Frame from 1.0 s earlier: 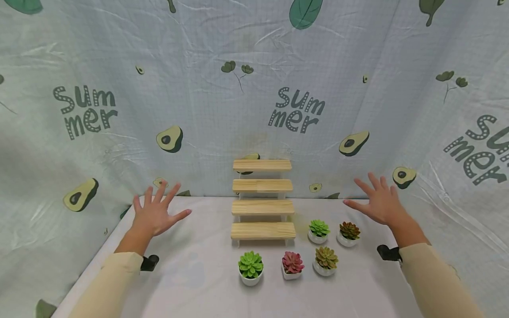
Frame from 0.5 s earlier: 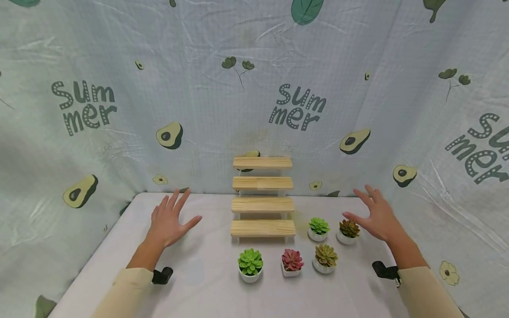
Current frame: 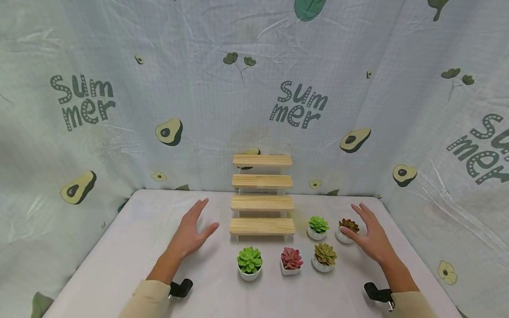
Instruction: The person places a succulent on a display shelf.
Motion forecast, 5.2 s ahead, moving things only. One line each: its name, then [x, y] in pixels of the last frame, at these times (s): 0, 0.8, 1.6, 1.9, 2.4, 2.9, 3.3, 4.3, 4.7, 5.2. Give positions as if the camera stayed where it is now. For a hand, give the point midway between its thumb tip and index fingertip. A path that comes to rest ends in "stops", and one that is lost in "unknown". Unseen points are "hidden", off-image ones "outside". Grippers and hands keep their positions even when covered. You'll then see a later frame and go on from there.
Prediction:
red-brown succulent in round white pot: [348, 231] [348, 231] [348, 231] [348, 231] [347, 231] [347, 231] [347, 231] [339, 208] [331, 198] [315, 184]
left hand: [210, 212] [227, 220] [232, 220] stops
right hand: [344, 216] [347, 224] [344, 229] [344, 230] [344, 231] [344, 231] [344, 231] [335, 208] [327, 197] [311, 184]

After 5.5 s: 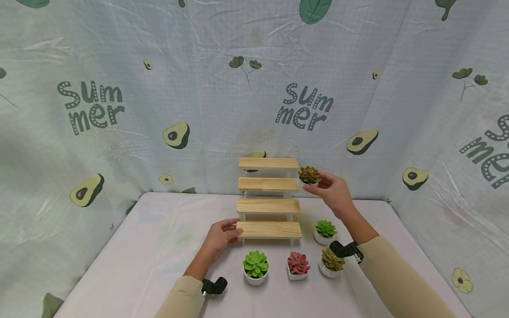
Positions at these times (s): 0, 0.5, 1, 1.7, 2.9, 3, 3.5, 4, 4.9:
red-brown succulent in round white pot: [309, 178] [287, 167] [272, 162] [257, 154] [252, 154] stops
right hand: [303, 180] [284, 167] [268, 163] [255, 154] [248, 155] [250, 154] [269, 161] [300, 185] [334, 224]

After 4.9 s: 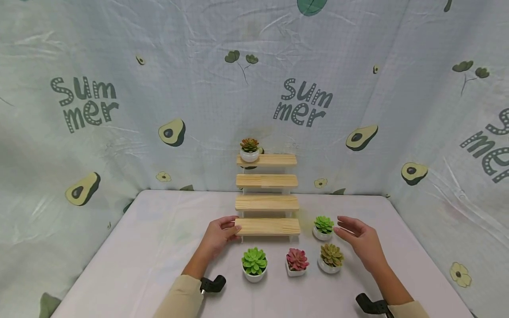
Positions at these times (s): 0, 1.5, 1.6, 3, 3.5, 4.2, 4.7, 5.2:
olive-yellow succulent in round white pot: [331, 259] [330, 258] [331, 258] [310, 219] [301, 198] [298, 174] [291, 158] [286, 152]
right hand: [333, 222] [325, 258] [325, 258] [306, 218] [298, 199] [293, 176] [288, 160] [284, 153]

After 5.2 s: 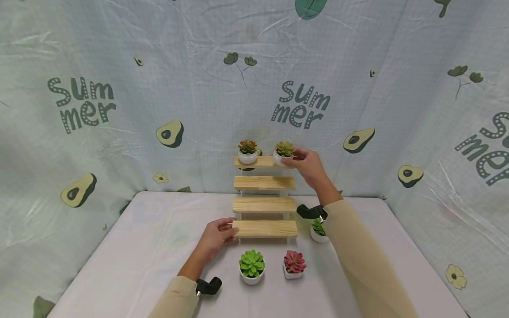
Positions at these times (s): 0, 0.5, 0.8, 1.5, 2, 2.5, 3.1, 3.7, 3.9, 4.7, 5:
right hand: [282, 154] [281, 152] [282, 152] [280, 153] [286, 154] [296, 167] [307, 194] [316, 214] [318, 219] [319, 229] [317, 228]

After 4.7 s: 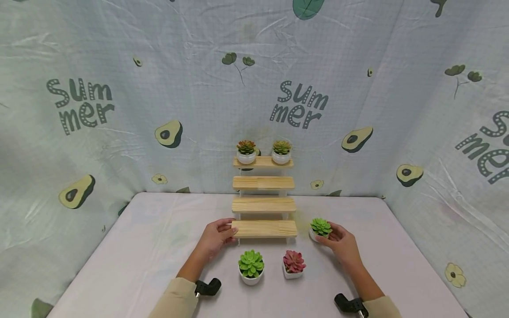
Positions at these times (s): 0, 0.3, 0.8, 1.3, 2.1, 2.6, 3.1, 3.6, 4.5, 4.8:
small bright green succulent in round white pot: [320, 230] [320, 230] [320, 230] [320, 229] [319, 230] [313, 224] [306, 209] [300, 200] [280, 186] [272, 183]
right hand: [318, 229] [316, 229] [315, 229] [315, 230] [314, 229] [307, 224] [302, 210] [295, 201] [277, 187] [268, 184]

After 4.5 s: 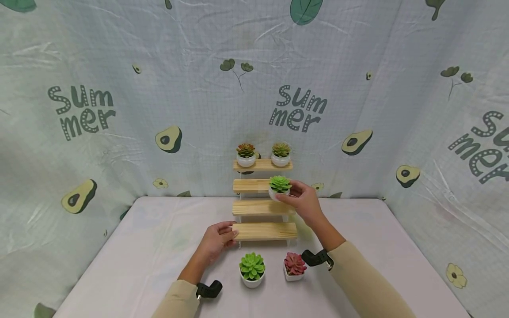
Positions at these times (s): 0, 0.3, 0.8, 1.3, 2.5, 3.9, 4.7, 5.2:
small bright green succulent in round white pot: [279, 188] [272, 185] [262, 181] [253, 177] [248, 177] stops
right hand: [276, 189] [267, 186] [257, 182] [249, 178] [243, 178] [264, 190] [281, 226] [287, 243]

